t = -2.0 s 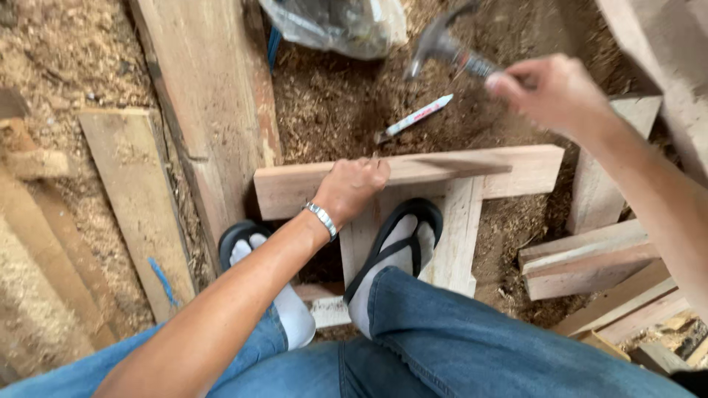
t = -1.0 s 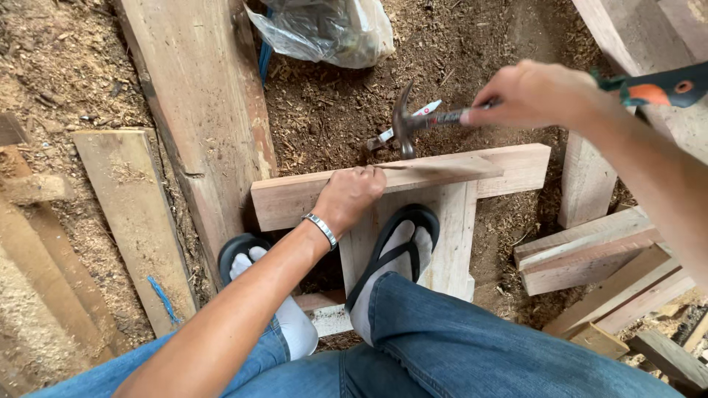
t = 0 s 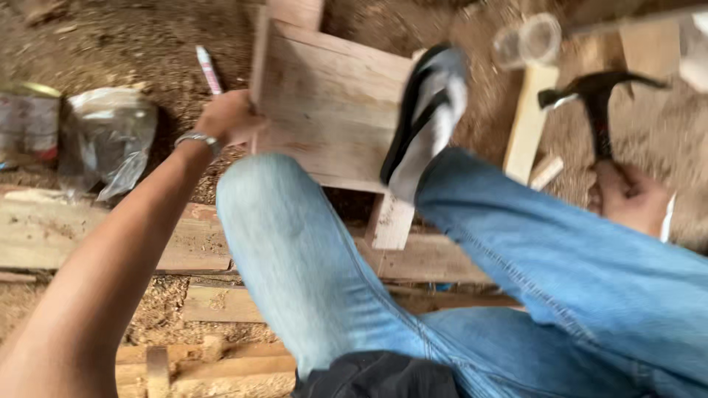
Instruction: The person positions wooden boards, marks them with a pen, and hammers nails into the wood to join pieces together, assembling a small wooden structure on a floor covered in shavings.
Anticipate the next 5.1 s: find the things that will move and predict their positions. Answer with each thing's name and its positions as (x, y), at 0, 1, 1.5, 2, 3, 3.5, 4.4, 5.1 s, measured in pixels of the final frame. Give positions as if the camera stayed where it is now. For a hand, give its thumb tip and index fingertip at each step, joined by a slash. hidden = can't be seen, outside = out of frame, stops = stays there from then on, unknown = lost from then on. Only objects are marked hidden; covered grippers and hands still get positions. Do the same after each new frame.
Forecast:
claw hammer with black and orange handle: (603, 149) (466, 202) (455, 181) stops
wide wooden panel with nailed side board: (330, 108) (356, 145) (337, 144) (336, 137) (346, 138) (321, 136) (341, 132) (340, 136)
pale yellow wooden board: (530, 124) (530, 124) (530, 124) (530, 124) (530, 124) (530, 124) (454, 169) (476, 147)
left hand: (265, 119)/(254, 124) (281, 136)/(272, 119) (274, 139)/(272, 137) (283, 132)/(273, 141) (273, 120)/(262, 121) (249, 131)/(240, 123) (271, 118)/(262, 116) (255, 123)/(245, 126)
right hand: (602, 171)/(594, 173) (456, 208)/(468, 199) (482, 217)/(492, 208) (479, 223)/(515, 208) (482, 220)/(510, 213) (469, 215)/(506, 200) (421, 219)/(418, 220) (456, 195)/(455, 195)

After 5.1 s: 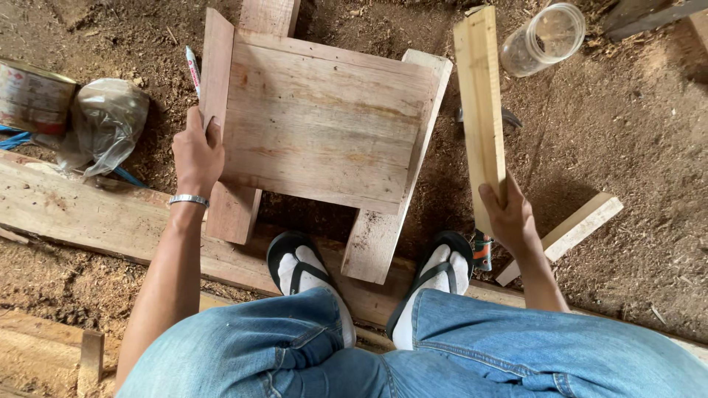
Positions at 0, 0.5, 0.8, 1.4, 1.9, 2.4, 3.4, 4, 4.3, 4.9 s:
wide wooden panel with nailed side board: (321, 122) (322, 133) (331, 135) (331, 139) (320, 140) (327, 143) (325, 142) (324, 147) (329, 139) (319, 134)
pale yellow wooden board: (482, 119) (374, 17) (322, 33) (322, 51) (313, 48) (319, 51) (322, 70) (342, 83) (347, 72) (312, 46)
left hand: (214, 118)/(205, 122) (220, 131)/(212, 132) (229, 141)/(220, 139) (232, 141)/(224, 130) (227, 131)/(219, 128) (249, 56)/(244, 57) (252, 65)/(246, 74) (247, 72)/(244, 80) (247, 67)/(238, 79) (237, 82)/(229, 64)
right hand: (483, 186)/(486, 185) (442, 48)/(435, 23) (391, 60)/(382, 45) (390, 85)/(381, 68) (385, 95)/(370, 72) (392, 92)/(380, 72) (369, 74)/(364, 36) (435, 270)/(403, 250) (432, 115)/(436, 73) (417, 81)/(415, 75)

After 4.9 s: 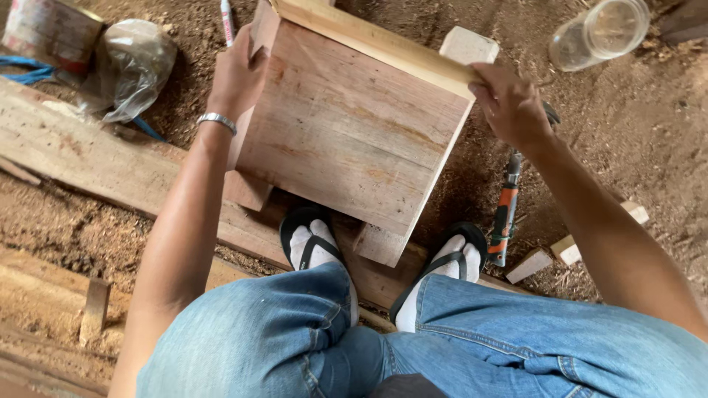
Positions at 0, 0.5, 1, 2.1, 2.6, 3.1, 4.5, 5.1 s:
claw hammer with black and orange handle: (512, 175) (512, 175) (544, 189) (635, 224) outside outside outside hidden
wide wooden panel with nailed side board: (348, 122) (349, 113) (359, 128) (382, 100) (668, 135) (645, 135) (173, 143) (127, 110)
pale yellow wooden board: (374, 42) (528, 25) outside stops
left hand: (265, 51)/(258, 27) (273, 40)/(261, 32) (260, 117)/(251, 116) (270, 102)/(259, 25) (482, 207)/(659, 37) (465, 204)/(644, 14) (176, 190)/(52, 117) (186, 211)/(26, 128)
right hand: (473, 85)/(470, 77) (576, 62)/(565, 59) (518, 186)/(539, 185) (595, 207)/(586, 224) outside outside (664, 64)/(652, 36) outside

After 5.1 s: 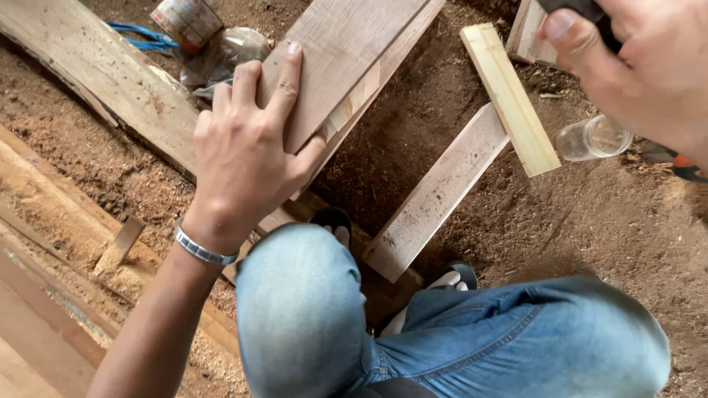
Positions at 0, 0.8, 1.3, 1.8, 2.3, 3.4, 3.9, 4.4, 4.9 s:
claw hammer with black and orange handle: (592, 17) outside outside outside (391, 35) outside outside (335, 109) (512, 19)
wide wooden panel with nailed side board: (337, 61) (303, 76) (275, 51) (291, 81) (278, 84) (295, 75) (288, 89) (292, 103) (298, 89)
left hand: (318, 141)/(287, 47) (321, 136)/(280, 70) (285, 162)/(200, 75) (286, 172)/(206, 94) (287, 169)/(206, 94) (296, 177)/(213, 94) (296, 177)/(211, 98) (240, 176)/(230, 143) (262, 178)/(238, 167)

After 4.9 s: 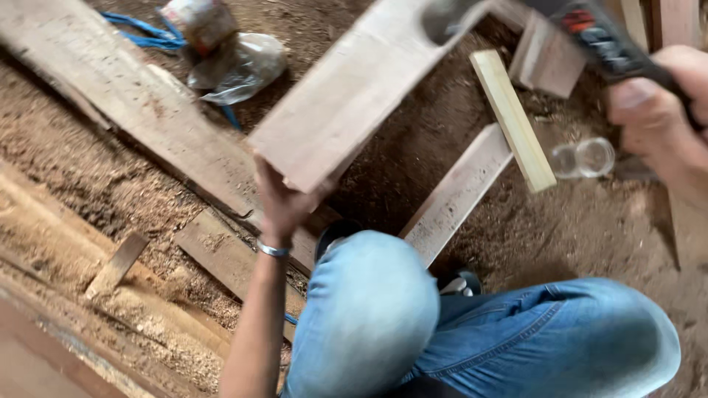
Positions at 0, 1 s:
claw hammer with black and orange handle: (625, 64) (503, 311)
wide wooden panel with nailed side board: (360, 88) (406, 156)
left hand: (308, 173)/(281, 158) (339, 162)/(345, 159)
right hand: (620, 102)/(613, 122) (501, 313)/(488, 325)

